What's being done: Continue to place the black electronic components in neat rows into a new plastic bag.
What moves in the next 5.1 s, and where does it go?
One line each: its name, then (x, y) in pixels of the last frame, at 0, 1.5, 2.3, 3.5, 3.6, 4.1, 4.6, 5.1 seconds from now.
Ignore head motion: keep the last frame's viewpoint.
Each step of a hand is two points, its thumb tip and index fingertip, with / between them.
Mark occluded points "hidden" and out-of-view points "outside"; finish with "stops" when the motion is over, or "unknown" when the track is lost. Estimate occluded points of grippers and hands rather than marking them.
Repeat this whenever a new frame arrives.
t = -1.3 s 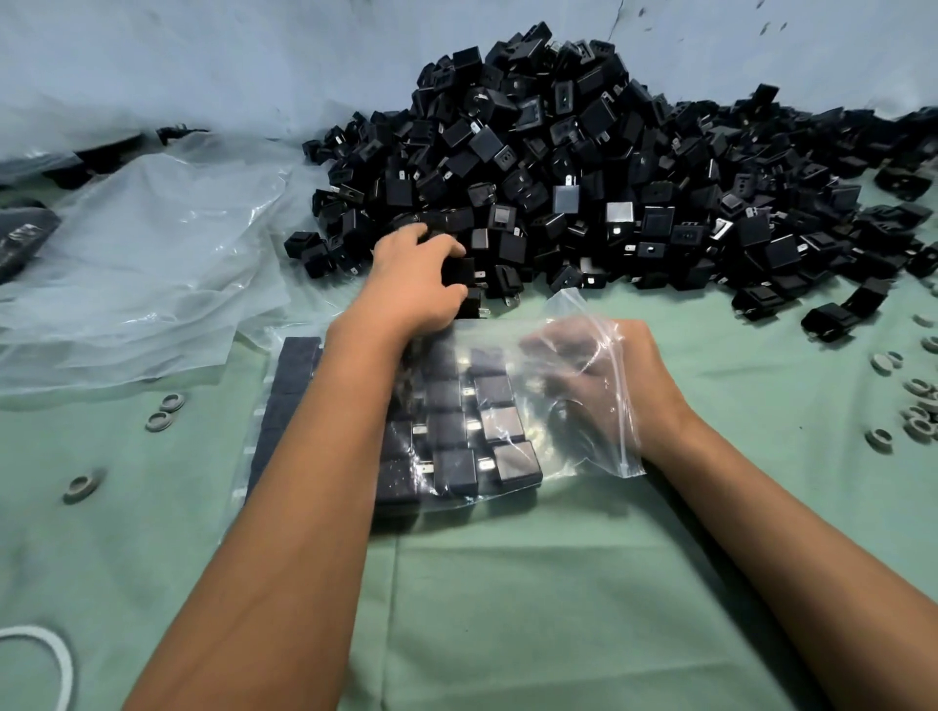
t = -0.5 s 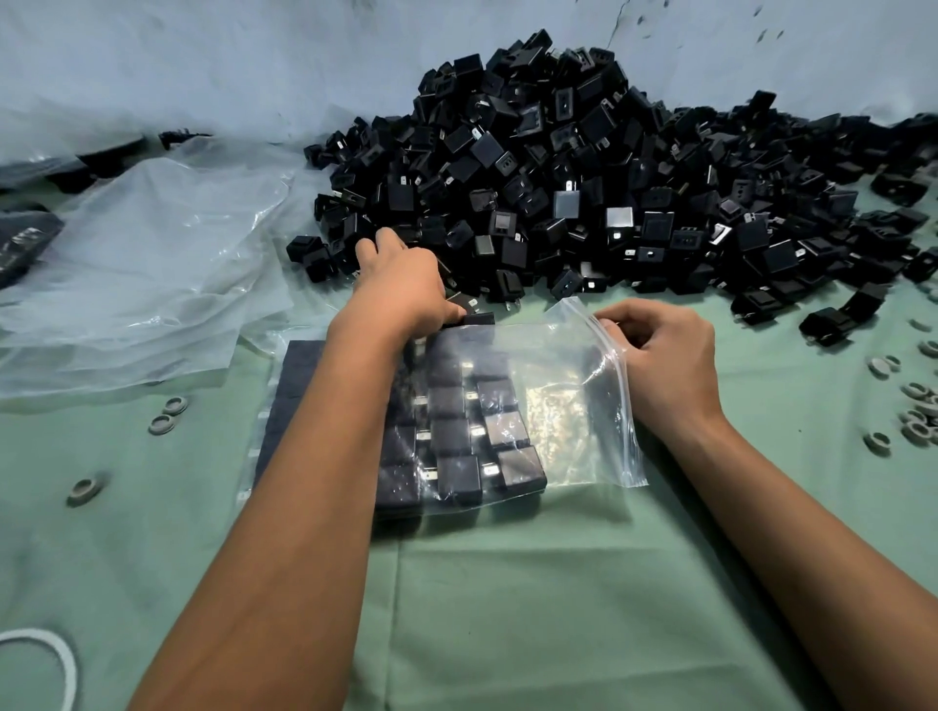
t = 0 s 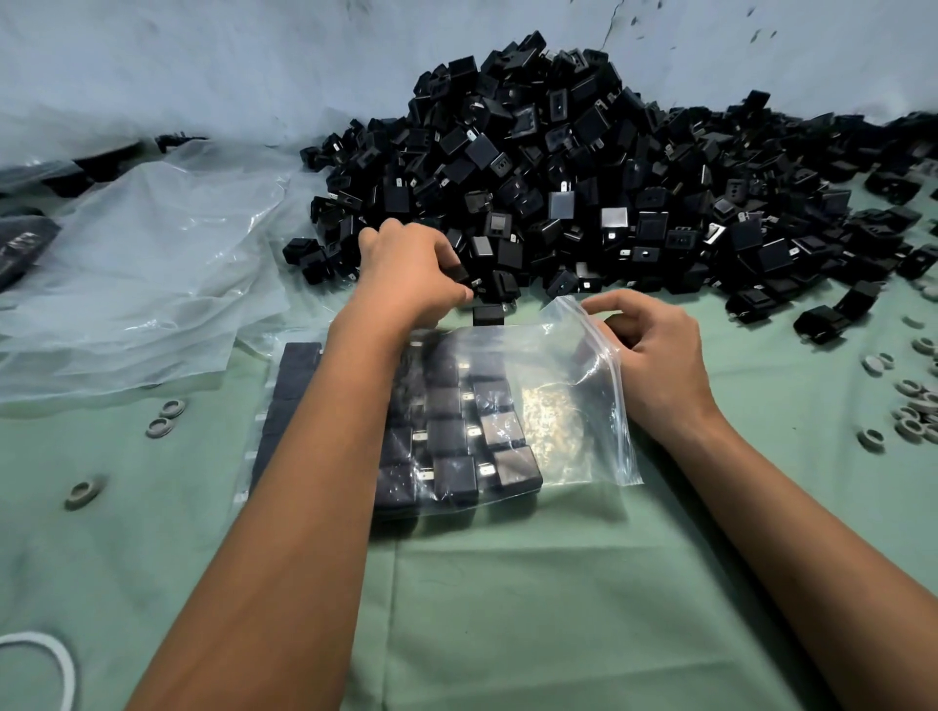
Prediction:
black charger 1: (456, 274) (571, 359) (549, 356) (517, 352) (515, 353) (510, 351) (504, 340) (494, 337)
left hand: (473, 291)/(461, 271) (548, 291)/(539, 296) (508, 322)/(506, 321) (492, 323)/(491, 333) (492, 326)/(480, 337) (496, 328)/(491, 341) (477, 325)/(479, 328) (480, 315)/(491, 295)
right hand: (581, 324)/(575, 313) (558, 353)/(561, 357) (538, 372)/(533, 350) (522, 374)/(500, 355) (531, 359)/(511, 338) (538, 355)/(518, 334) (518, 352)/(520, 358) (522, 364)/(517, 371)

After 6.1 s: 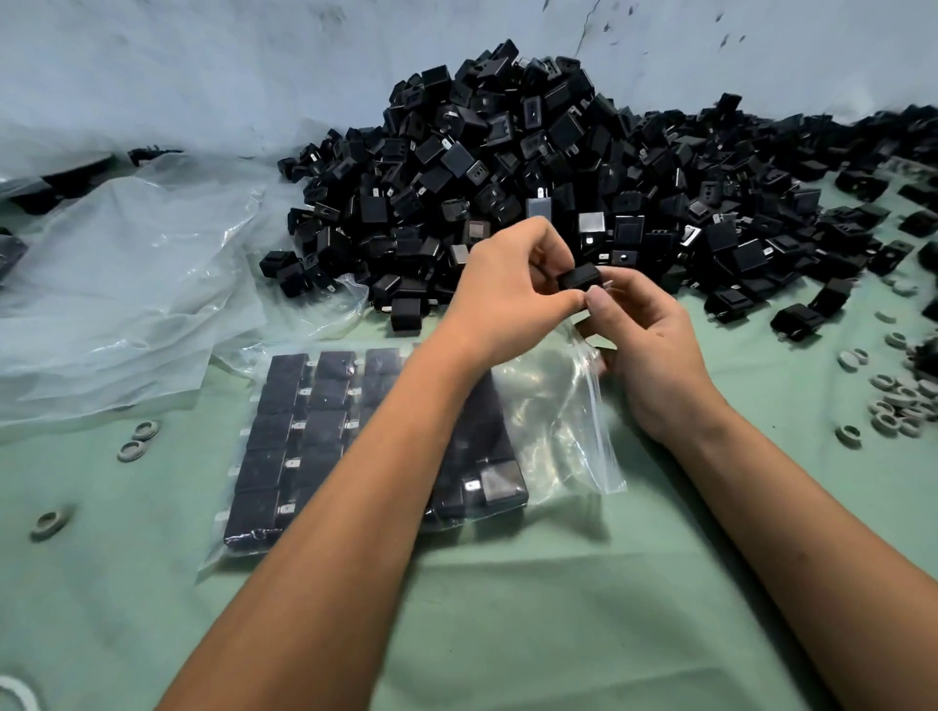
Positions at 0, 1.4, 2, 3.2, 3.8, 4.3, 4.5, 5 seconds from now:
black charger 2: (580, 279) (566, 418) (552, 471) (554, 485) stops
black charger 3: hidden hidden hidden hidden (449, 258) (625, 307) (618, 349) (558, 421)
left hand: (581, 301)/(564, 275) (574, 381)/(577, 368) (561, 351)/(591, 335) (423, 319)/(429, 303) (483, 282)/(448, 252) (589, 325)/(591, 293) (538, 346)/(611, 342) (579, 359)/(593, 343)
right hand: (589, 291)/(585, 283) (561, 400)/(555, 399) (543, 447)/(544, 446) (577, 347)/(589, 375) (604, 299)/(599, 328) (610, 309)/(613, 300) (606, 344)/(599, 339) (556, 417)/(551, 412)

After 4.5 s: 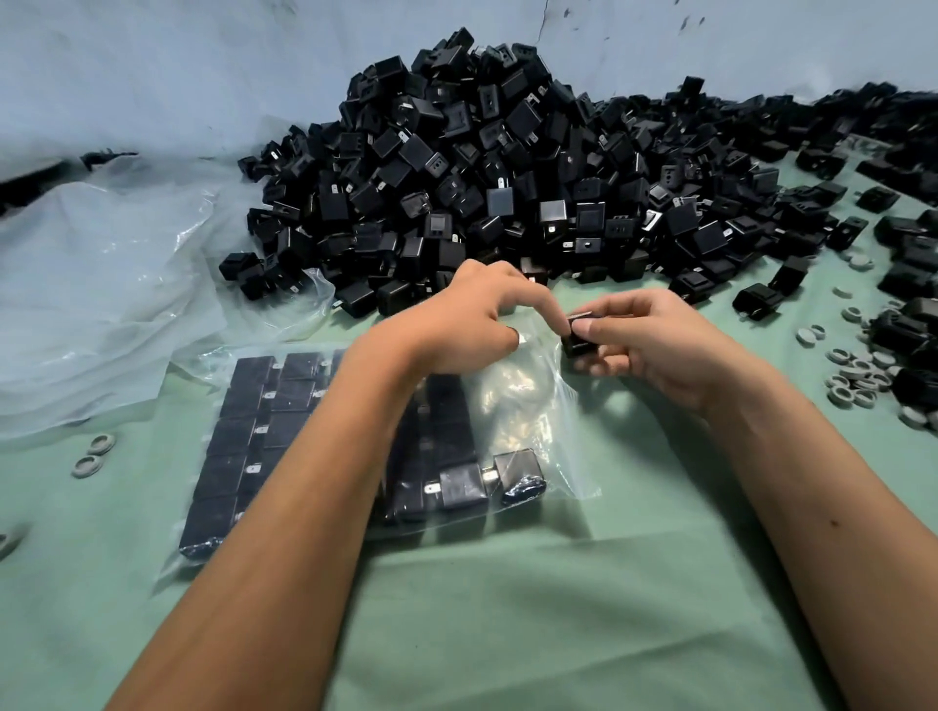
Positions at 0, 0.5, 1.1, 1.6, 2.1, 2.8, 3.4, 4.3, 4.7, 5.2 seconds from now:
black charger 3: (582, 336) (522, 411) (508, 431) stops
black charger 4: hidden hidden (403, 269) (388, 287) (416, 241) (581, 317) (509, 390) (497, 399) stops
black charger 5: hidden hidden hidden hidden hidden hidden hidden (393, 304) (398, 284) (552, 301)
left hand: (500, 337)/(571, 329) (539, 348)/(549, 331) (414, 288)/(399, 246) (372, 314)/(387, 271) (433, 267)/(424, 209) (521, 334)/(560, 337) (523, 312)/(536, 303) (385, 317)/(407, 289) (419, 287)/(398, 268) (551, 316)/(540, 269)
right hand: (569, 332)/(563, 327) (517, 407)/(515, 402) (495, 422)/(502, 420) (522, 367)/(547, 411) (580, 282)/(563, 304) (580, 326)/(577, 307) (519, 398)/(503, 364) (502, 395)/(502, 383) (540, 329)/(536, 338) (553, 299)/(545, 289)

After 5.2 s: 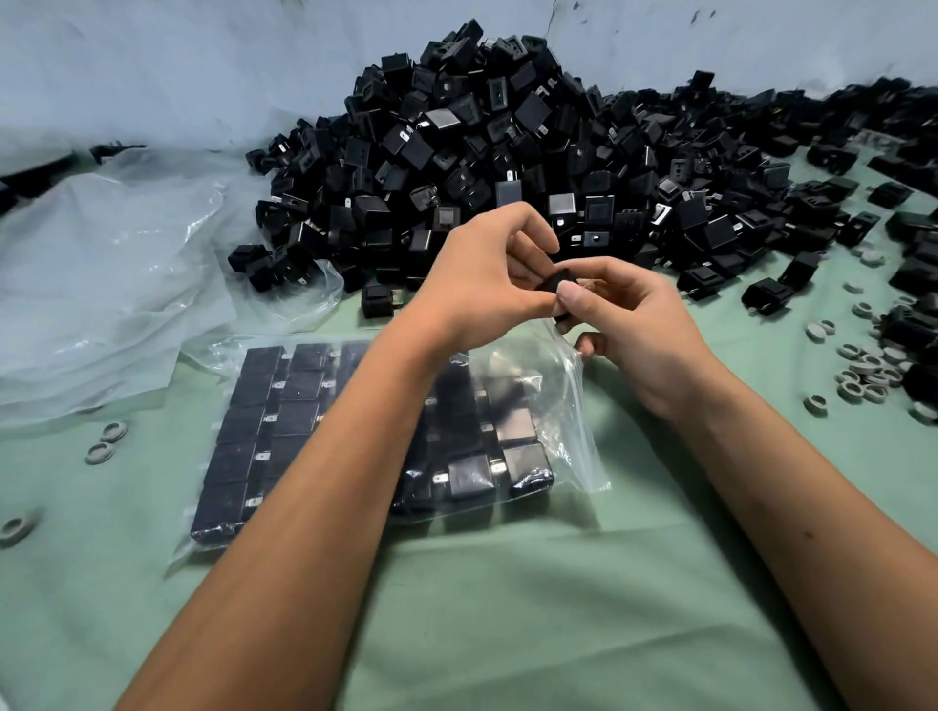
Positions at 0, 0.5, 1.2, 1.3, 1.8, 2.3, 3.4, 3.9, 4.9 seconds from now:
black charger 5: (561, 293) (578, 338) (521, 353) (531, 348) (585, 298) (574, 328) (519, 353) (501, 359) (500, 362)
black charger 6: hidden hidden hidden hidden hidden hidden hidden (388, 297) (574, 276)
left hand: (560, 308)/(550, 260) (527, 317)/(552, 314) (505, 287)/(518, 285) (480, 277)/(495, 276) (432, 266)/(449, 266) (425, 277)/(438, 273) (405, 302)/(419, 280) (395, 309)/(396, 285) (563, 306)/(554, 261)
right hand: (563, 291)/(554, 281) (567, 337)/(555, 329) (511, 345)/(513, 339) (512, 339)/(519, 332) (600, 293)/(570, 277) (569, 315)/(593, 339) (525, 353)/(517, 345) (517, 345)/(508, 337) (586, 284)/(575, 275)

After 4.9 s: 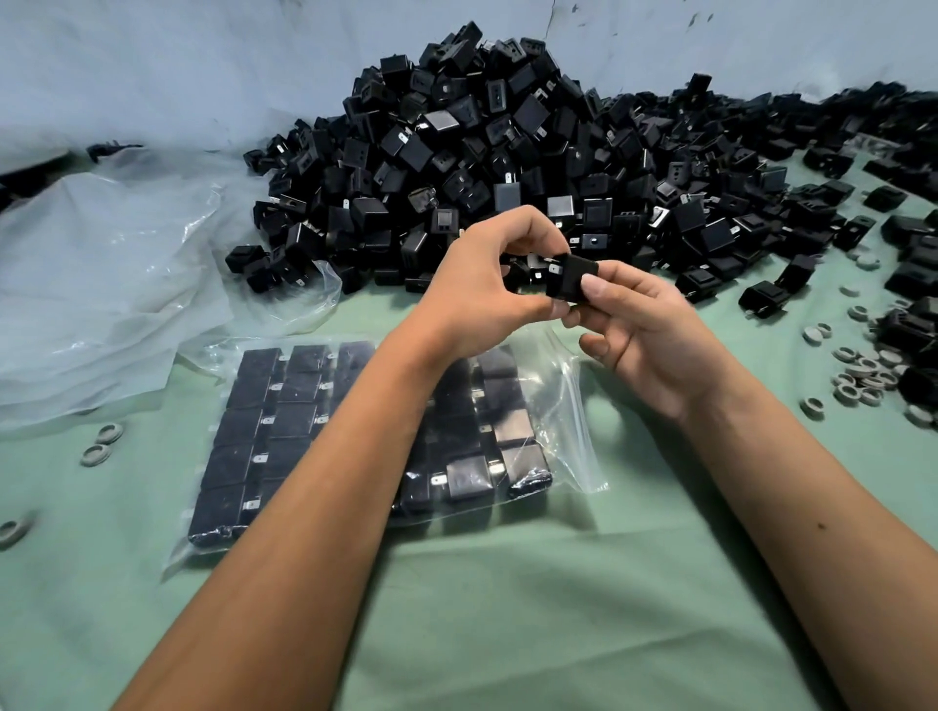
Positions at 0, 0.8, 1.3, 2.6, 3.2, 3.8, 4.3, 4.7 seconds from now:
black charger 6: (573, 279) (573, 346) (542, 341) (512, 339) (499, 337) hidden hidden hidden
black charger 7: hidden hidden (512, 278) (512, 278) (512, 278) (519, 281) (603, 338) (589, 361)
left hand: (562, 309)/(552, 264) (540, 324)/(554, 320) (490, 351)/(485, 345) (476, 309)/(489, 312) (485, 318)/(491, 316) (496, 319)/(507, 297) (529, 340)/(579, 335) (552, 352)/(573, 351)
right hand: (585, 287)/(573, 278) (552, 369)/(543, 348) (537, 355)/(544, 328) (525, 324)/(522, 337) (515, 338)/(512, 343) (530, 307)/(498, 274) (605, 355)/(582, 321) (593, 353)/(581, 332)

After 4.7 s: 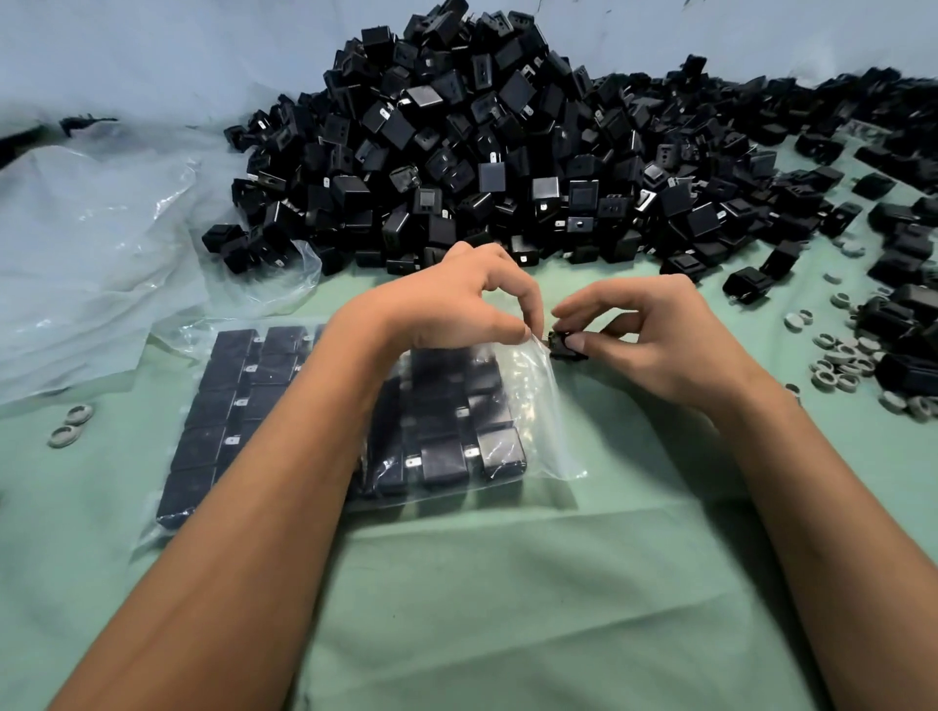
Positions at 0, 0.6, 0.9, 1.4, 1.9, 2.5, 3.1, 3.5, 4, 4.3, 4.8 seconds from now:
black charger 7: (567, 344) (574, 386) (554, 431) (540, 441) (534, 444) (534, 452) stops
left hand: (531, 336)/(551, 335) (563, 403)/(566, 380) (561, 404)/(572, 386) (568, 407)/(575, 389) (576, 390)/(589, 363) (464, 495)/(431, 457) (468, 381)/(451, 393) (509, 358)/(468, 306) (502, 361)/(470, 302) (495, 362)/(468, 302) (489, 289)/(478, 307)
right hand: (574, 337)/(562, 316) (574, 401)/(556, 376) (567, 440)/(550, 415) (556, 431)/(529, 414) (532, 417)/(522, 411) (527, 434)/(514, 421) (521, 438)/(509, 425) (517, 446)/(520, 433) (550, 284)/(549, 281) (501, 269)/(513, 251) (520, 275)/(491, 238)

